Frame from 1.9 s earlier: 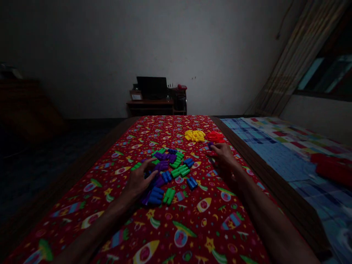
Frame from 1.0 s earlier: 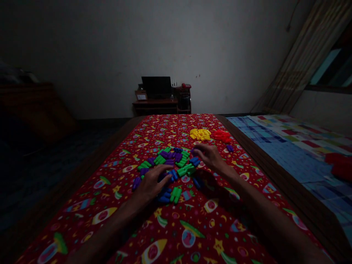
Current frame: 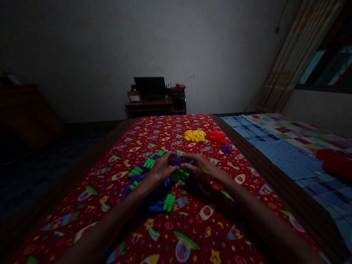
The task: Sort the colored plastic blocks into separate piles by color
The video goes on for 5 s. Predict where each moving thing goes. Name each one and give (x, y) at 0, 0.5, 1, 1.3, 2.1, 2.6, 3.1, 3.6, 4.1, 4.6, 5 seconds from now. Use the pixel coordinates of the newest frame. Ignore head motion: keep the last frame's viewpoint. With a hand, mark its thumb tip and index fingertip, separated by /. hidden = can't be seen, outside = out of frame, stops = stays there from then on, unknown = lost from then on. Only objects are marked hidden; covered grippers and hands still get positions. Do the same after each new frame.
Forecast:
purple plastic block: (176, 160) (223, 145) (226, 149) (226, 149) hidden hidden hidden hidden hidden hidden hidden
purple plastic block: (171, 162) (170, 163) (178, 161) (192, 155) (221, 149) hidden hidden hidden hidden hidden hidden
purple plastic block: hidden hidden hidden hidden (175, 158) (218, 145) (221, 150) (223, 150) hidden hidden hidden
purple plastic block: hidden hidden hidden hidden hidden (169, 159) (169, 159) (181, 162) (236, 157) (233, 157) (233, 157)
left hand: (179, 166)/(178, 156) (173, 167)/(176, 160) (180, 167)/(180, 152) (176, 164)/(178, 153) (175, 162)/(176, 151) (163, 164)/(167, 158) (162, 162)/(163, 160) (180, 163)/(180, 157) (173, 165)/(176, 159) (172, 165)/(176, 161) (175, 165)/(176, 153)
right hand: (185, 163)/(181, 160) (226, 144)/(223, 144) (200, 147)/(199, 153) (193, 156)/(190, 156) (187, 157)/(184, 158) (217, 144)/(219, 148) (224, 149)/(230, 151) (185, 162)/(183, 163) (239, 153)/(240, 156) (224, 141)/(222, 144) (184, 162)/(182, 162)

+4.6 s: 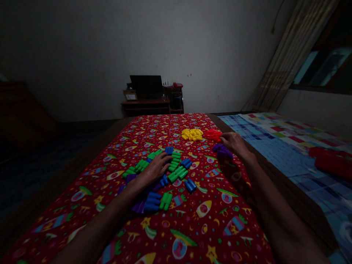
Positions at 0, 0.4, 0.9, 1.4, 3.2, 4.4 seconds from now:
purple plastic block: hidden (167, 157) (217, 142) (218, 147) hidden hidden
purple plastic block: (139, 206) (139, 206) hidden hidden (162, 166) (218, 146)
left hand: (169, 164)/(173, 160) (172, 164)/(173, 152) (164, 167)/(167, 162) (160, 178)/(165, 175) (163, 174)/(163, 162) (142, 172)/(141, 167)
right hand: (221, 139)/(219, 142) (181, 160)/(179, 161) (219, 139)/(217, 141) (219, 136)/(218, 142) (199, 144)/(197, 149) (221, 141)/(221, 145)

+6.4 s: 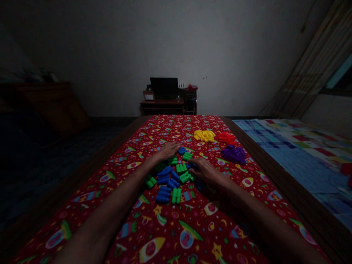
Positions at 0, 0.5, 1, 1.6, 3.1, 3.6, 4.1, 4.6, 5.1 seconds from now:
purple plastic block: hidden (162, 162) (183, 158) (242, 149) hidden hidden hidden hidden hidden
purple plastic block: hidden hidden hidden (141, 186) hidden hidden hidden (232, 163) (232, 164)
blue plastic block: hidden hidden hidden hidden (192, 149) (187, 160) stops
green plastic block: (176, 196) (176, 196) (176, 196) hidden (159, 180) (163, 181) stops
left hand: (180, 148)/(182, 148) (168, 163)/(166, 161) (182, 157)/(180, 156) (205, 196)/(211, 186) (159, 173)/(161, 170) (138, 180)/(141, 170) (162, 170)/(158, 155) (158, 169)/(159, 157) (158, 170)/(160, 159)
right hand: (191, 170)/(187, 163) (189, 170)/(185, 163) (187, 160)/(183, 158) (243, 145)/(244, 148) (195, 150)/(198, 155) (192, 161)/(192, 164) (163, 177)/(160, 174) (230, 153)/(229, 155) (208, 160)/(207, 161)

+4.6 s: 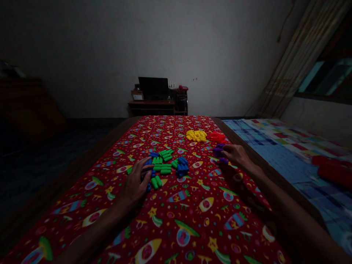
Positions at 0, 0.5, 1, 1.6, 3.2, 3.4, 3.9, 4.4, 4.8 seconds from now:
blue plastic block: (182, 161) (182, 161) (192, 149) (196, 152) (196, 152) (196, 152) (196, 152) (196, 152) hidden
blue plastic block: (183, 167) (183, 167) (183, 167) (179, 168) hidden (195, 154) (197, 155) (197, 155) hidden
blue plastic block: hidden hidden hidden hidden (139, 182) (139, 182) (137, 176) (156, 174) (193, 147)
left hand: (151, 171)/(152, 158) (152, 172)/(153, 161) (152, 175)/(156, 166) (152, 176)/(156, 168) (143, 171)/(144, 166) (144, 172)/(143, 165) (143, 174)/(139, 174) (155, 172)/(157, 170) (152, 187)/(155, 177)
right hand: (222, 151)/(220, 154) (201, 159)/(200, 160) (191, 152)/(189, 148) (182, 172)/(182, 170) unknown

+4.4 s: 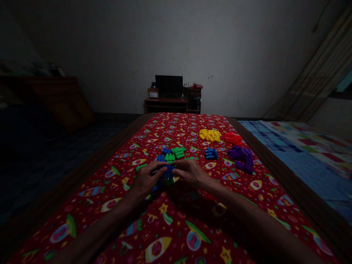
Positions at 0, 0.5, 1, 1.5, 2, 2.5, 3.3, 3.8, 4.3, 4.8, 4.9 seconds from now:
blue plastic block: (169, 170) (206, 147) (203, 152) (204, 152) hidden hidden hidden hidden hidden hidden hidden
blue plastic block: (163, 171) (163, 171) (165, 171) (165, 172) (214, 149) hidden hidden hidden hidden hidden hidden
blue plastic block: hidden hidden hidden hidden (161, 174) (166, 166) (212, 150) hidden hidden hidden hidden
blue plastic block: (161, 158) (161, 158) (161, 158) (161, 158) (161, 158) (161, 160) (162, 162) (178, 157) (212, 149) (210, 150) hidden
left hand: (168, 169)/(169, 167) (163, 183)/(166, 173) (161, 179)/(167, 169) (168, 174)/(168, 169) (162, 165)/(165, 165) (168, 168)/(164, 160) (162, 165)/(166, 162) (178, 160)/(177, 157) (165, 153)/(166, 148) (164, 161)/(167, 155) (162, 163)/(165, 156)
right hand: (171, 172)/(167, 170) (209, 148)/(205, 146) (209, 152)/(205, 150) (173, 175)/(168, 169) (216, 144)/(216, 146) (192, 152)/(195, 160) (213, 145)/(212, 150) (201, 143)/(198, 149) (211, 147)/(214, 152) (210, 139)/(210, 145) (205, 141)/(207, 147)

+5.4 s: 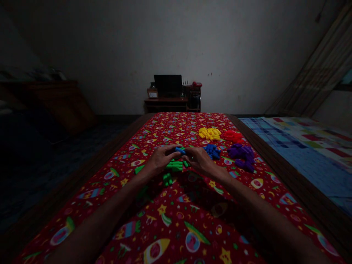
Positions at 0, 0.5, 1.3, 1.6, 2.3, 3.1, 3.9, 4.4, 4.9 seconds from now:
blue plastic block: (180, 151) (210, 148) hidden hidden hidden hidden hidden hidden hidden
blue plastic block: (167, 152) (167, 152) (205, 140) (205, 146) (206, 150) hidden hidden hidden hidden
green plastic block: (189, 162) (189, 162) (189, 162) (189, 162) (184, 164) hidden (238, 181) stops
green plastic block: (140, 191) (140, 191) (140, 191) (140, 191) (150, 182) (161, 174) (171, 173) hidden hidden
green plastic block: (168, 180) (168, 180) (168, 180) (168, 180) (168, 180) (168, 180) (168, 180) (168, 180) (197, 186)
green plastic block: (177, 167) (177, 167) (177, 167) (177, 167) (177, 167) (183, 160) (184, 186) (220, 174) hidden
left hand: (180, 152)/(182, 149) (168, 155)/(170, 152) (171, 146)/(173, 143) (166, 145)/(169, 144) (166, 191)/(166, 165) (187, 154)/(187, 150) (167, 168)/(172, 163) (173, 173)/(178, 166) (194, 194)/(198, 178)
right hand: (183, 157)/(182, 158) (212, 148)/(215, 153) (204, 141)/(200, 141) (209, 147)/(204, 147) (187, 172)/(181, 168) (218, 178)/(217, 183) (186, 196)/(184, 189) (230, 183)/(227, 176) (207, 198)/(206, 192)

